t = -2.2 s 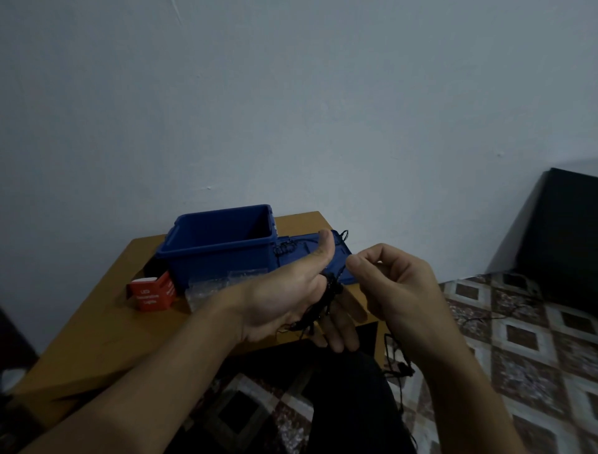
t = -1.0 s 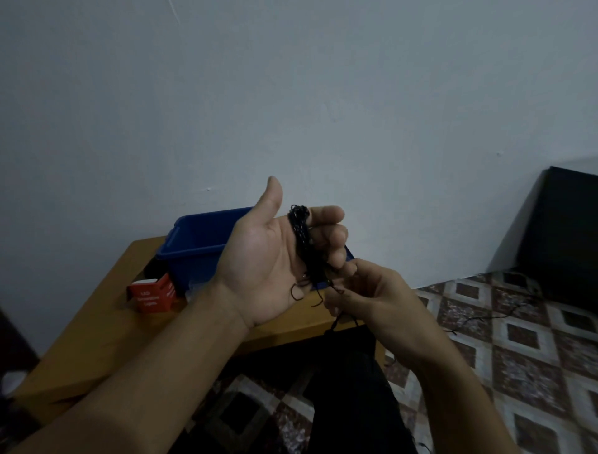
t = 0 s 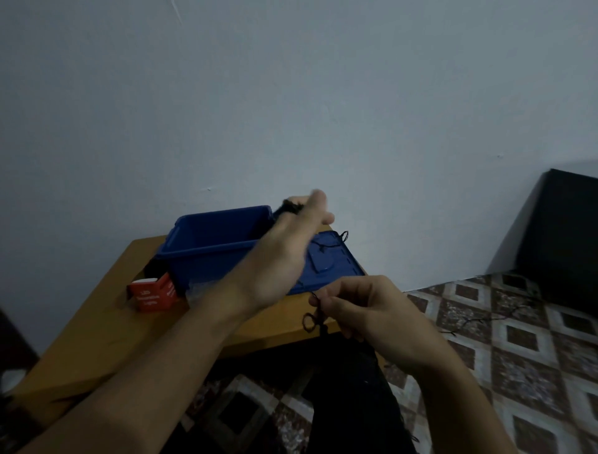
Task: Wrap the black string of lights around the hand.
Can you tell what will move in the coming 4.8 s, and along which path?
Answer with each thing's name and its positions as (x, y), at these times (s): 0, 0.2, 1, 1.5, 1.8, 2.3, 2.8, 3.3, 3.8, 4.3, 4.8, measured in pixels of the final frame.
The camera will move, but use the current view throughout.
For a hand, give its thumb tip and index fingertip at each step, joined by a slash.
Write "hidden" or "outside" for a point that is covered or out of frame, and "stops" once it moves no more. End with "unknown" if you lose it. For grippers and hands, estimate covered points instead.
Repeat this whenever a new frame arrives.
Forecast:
black string of lights: (288, 211) (292, 236) (316, 300) (287, 289) (280, 275) (292, 279) (292, 254) (282, 221) (295, 237) (299, 261) (306, 294)
left hand: (317, 188)/(336, 215) (326, 215)/(329, 256) (323, 243)/(286, 305) (325, 244)/(274, 298) (311, 226)/(270, 286) (317, 224)/(281, 292) (290, 193)/(308, 256) (240, 160)/(307, 181) (251, 173)/(294, 200) (283, 195)/(314, 237) (313, 223)/(344, 315)
right hand: (323, 296)/(315, 308) (328, 299)/(318, 303) (329, 290)/(330, 297) (369, 249)/(362, 270) (359, 258)/(355, 291) (356, 263)/(350, 277) (328, 280)/(327, 304) (319, 293)/(317, 312) (339, 269)/(364, 308) (348, 266)/(372, 301) (360, 261)/(353, 283)

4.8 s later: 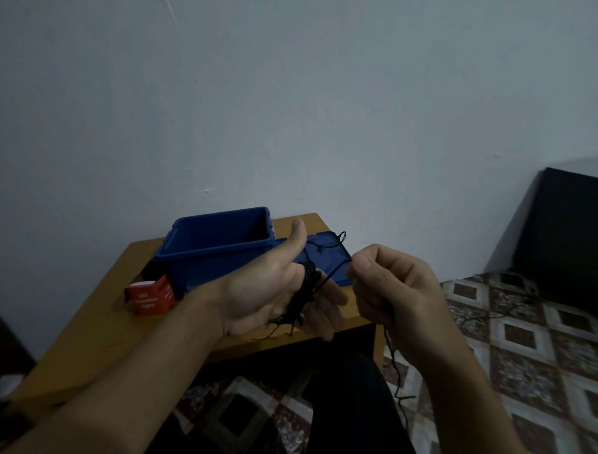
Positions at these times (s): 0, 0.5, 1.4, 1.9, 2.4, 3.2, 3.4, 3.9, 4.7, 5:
black string of lights: (303, 295) (304, 295) (282, 237) (300, 250) (302, 252) (298, 265) (304, 281) (310, 287) (286, 233) (282, 232)
left hand: (309, 224)/(342, 315) (330, 236)/(291, 304) (292, 204)/(273, 262) (279, 191)/(333, 215) (296, 200)/(335, 225) (301, 210)/(326, 240) (316, 213)/(338, 290) (325, 221)/(301, 303) (283, 183)/(300, 236) (263, 179)/(306, 212)
right hand: (356, 262)/(350, 283) (340, 266)/(336, 280) (320, 285)/(305, 291) (310, 297)/(315, 324) (329, 282)/(334, 314) (343, 267)/(342, 291) (339, 262)/(359, 297) (342, 266)/(335, 282) (333, 265)/(328, 276) (319, 284)/(325, 303)

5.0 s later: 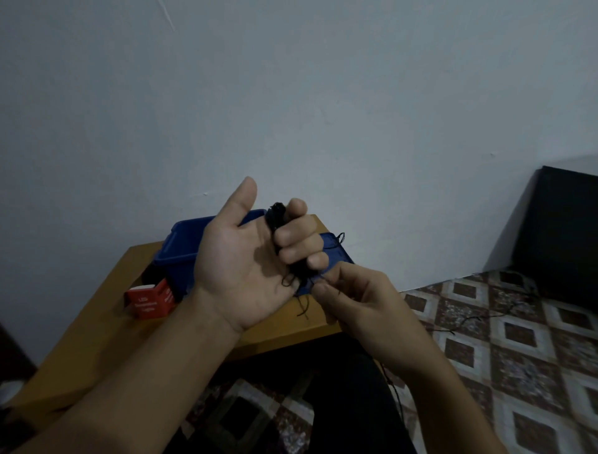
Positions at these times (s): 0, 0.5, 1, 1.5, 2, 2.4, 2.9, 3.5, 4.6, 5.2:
black string of lights: (279, 234) (291, 241) (299, 245) (305, 260) (306, 280) (311, 296) (314, 282) (304, 272) (298, 244) (287, 236)
left hand: (259, 182)/(302, 214) (268, 184)/(323, 201) (277, 182)/(300, 200) (286, 192)/(326, 220) (307, 214)/(342, 268) (326, 223)/(350, 290) (330, 219)/(302, 297) (315, 225)/(346, 265) (299, 260)/(327, 210) (245, 178)/(302, 194)
right hand: (317, 285)/(323, 304) (316, 287)/(319, 308) (331, 274)/(359, 301) (350, 265)/(367, 291) (345, 265)/(360, 292) (351, 264)/(346, 279) (346, 261)/(338, 275) (333, 272)/(328, 285) (314, 294)/(306, 298) (317, 283)/(321, 302)

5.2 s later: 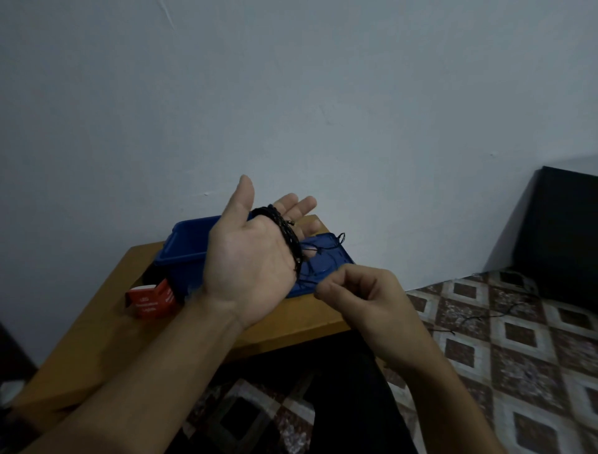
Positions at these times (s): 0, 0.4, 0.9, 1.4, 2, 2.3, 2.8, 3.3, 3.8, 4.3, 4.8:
black string of lights: (289, 236) (284, 235) (302, 255) (307, 288) (317, 286) (307, 279) (303, 273) (304, 256) (296, 245) (290, 239) (304, 269)
left hand: (247, 178)/(303, 194) (228, 179)/(291, 190) (282, 196)/(334, 236) (317, 218)/(327, 301) (335, 230)/(303, 302) (330, 230)/(296, 293) (312, 212)/(327, 271) (284, 191)/(349, 221) (275, 188)/(328, 203) (252, 182)/(290, 193) (298, 211)/(325, 239)
right hand: (318, 283)/(323, 302) (314, 293)/(327, 314) (344, 267)/(360, 295) (330, 272)/(331, 297) (348, 260)/(344, 281) (339, 262)/(337, 284) (326, 275)/(323, 289) (323, 282)/(318, 287) (318, 296)/(307, 303) (317, 293)/(322, 312) (343, 257)/(351, 287)

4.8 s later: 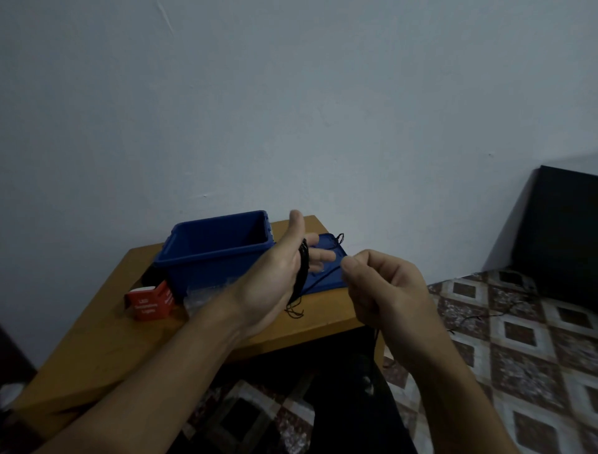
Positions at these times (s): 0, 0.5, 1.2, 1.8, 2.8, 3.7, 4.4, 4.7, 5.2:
black string of lights: (302, 270) (308, 290) (302, 269) (276, 234) (292, 243) (302, 268) (306, 282) (298, 271) (283, 261)
left hand: (295, 212)/(323, 240) (323, 230)/(328, 317) (314, 217)/(295, 286) (271, 192)/(275, 251) (258, 186)/(307, 199) (299, 210)/(328, 242) (320, 225)/(296, 300) (307, 217)/(287, 287) (284, 212)/(274, 279)
right hand: (341, 258)/(349, 288) (343, 260)/(336, 268) (337, 269)/(328, 276) (328, 274)/(321, 287) (320, 288)/(315, 309) (335, 272)/(337, 291) (335, 266)/(327, 272) (324, 272)/(313, 272) (312, 280)/(297, 274)

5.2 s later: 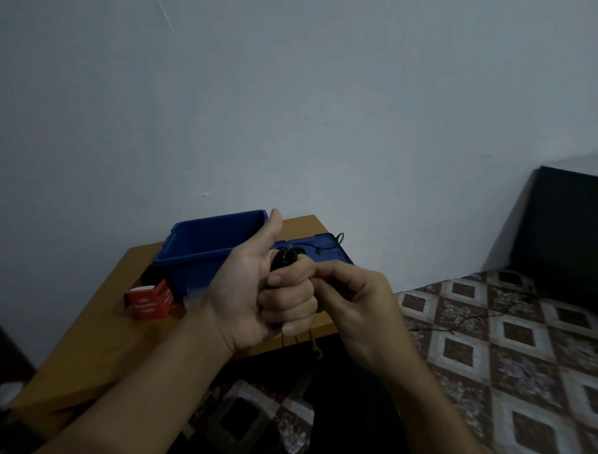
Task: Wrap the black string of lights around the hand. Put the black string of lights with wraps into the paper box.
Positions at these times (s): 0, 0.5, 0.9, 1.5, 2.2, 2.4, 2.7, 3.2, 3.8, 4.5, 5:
black string of lights: (284, 260) (267, 279) (265, 300) (163, 326) (86, 292) (99, 291) (69, 315) (42, 329) (125, 319) (154, 295) (158, 255)
red paper box: (149, 299) (149, 299) (149, 299) (149, 299) (142, 293) (143, 292) (125, 306) (110, 340) (183, 340) (225, 315) (209, 310)
left hand: (285, 211)/(274, 278) (271, 228)/(260, 302) (283, 257)/(260, 329) (190, 287)/(176, 337) (115, 278)/(115, 276) (125, 280)/(127, 285) (121, 300)/(100, 304) (72, 331)/(83, 324) (148, 331)/(161, 320) (179, 282)/(176, 305) (164, 224)/(146, 271)
right hand: (313, 279)/(297, 273) (300, 306)/(268, 301) (286, 306)/(266, 305) (209, 333)/(176, 326) (144, 302)/(153, 284) (141, 303)/(147, 290) (131, 318)/(128, 305) (133, 313)/(145, 310) (206, 312)/(206, 314) (247, 290)/(249, 289) (208, 262)/(200, 251)

